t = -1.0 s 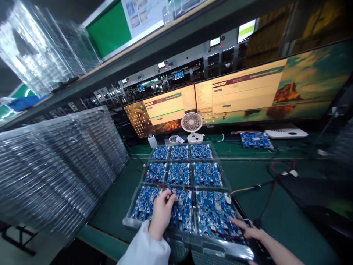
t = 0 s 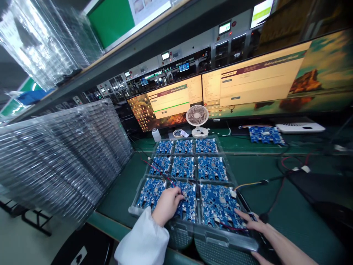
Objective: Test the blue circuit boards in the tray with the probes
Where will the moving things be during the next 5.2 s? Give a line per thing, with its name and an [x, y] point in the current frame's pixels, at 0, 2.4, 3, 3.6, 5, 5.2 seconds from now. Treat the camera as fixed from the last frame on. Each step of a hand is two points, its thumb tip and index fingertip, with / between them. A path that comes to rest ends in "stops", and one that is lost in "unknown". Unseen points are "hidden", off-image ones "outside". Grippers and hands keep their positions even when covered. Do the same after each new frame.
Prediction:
black pen-shaped tool: [251, 217] [253, 213] [275, 224] [307, 232] [292, 234] [290, 234]
yellow test cable with white connector: [249, 184] [249, 184] [249, 184] [251, 184] [239, 187] [238, 188]
long red and black power cable: [269, 210] [269, 210] [269, 210] [285, 205] [280, 210] [279, 210]
left hand: [183, 195]/[184, 200] [174, 189]/[174, 189] [210, 206]/[215, 207] [231, 190]/[237, 188] [223, 203]/[227, 203] [223, 205]/[227, 204]
right hand: [255, 246]/[244, 225] [252, 246]/[246, 223] [271, 233]/[255, 220] [293, 235]/[285, 227] [285, 236]/[273, 231] [283, 235]/[270, 230]

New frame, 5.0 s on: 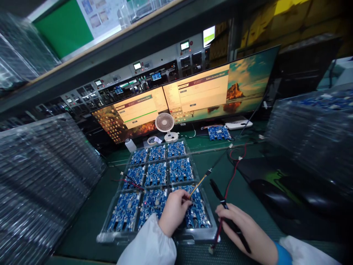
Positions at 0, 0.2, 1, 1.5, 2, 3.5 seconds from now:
black pen-shaped tool: [230, 215] [229, 215] [233, 218] [219, 234] [205, 219] [204, 219]
long red and black power cable: [226, 196] [225, 196] [232, 194] [221, 193] [213, 172] [214, 173]
left hand: [190, 202]/[192, 201] [190, 204]/[192, 202] [202, 218]/[205, 215] [187, 196]/[199, 198] [192, 181]/[198, 180] [196, 183]/[199, 180]
right hand: [227, 218]/[219, 217] [226, 218]/[217, 217] [225, 213]/[220, 217] [228, 241]/[220, 249] [218, 246]/[205, 236] [218, 245]/[203, 236]

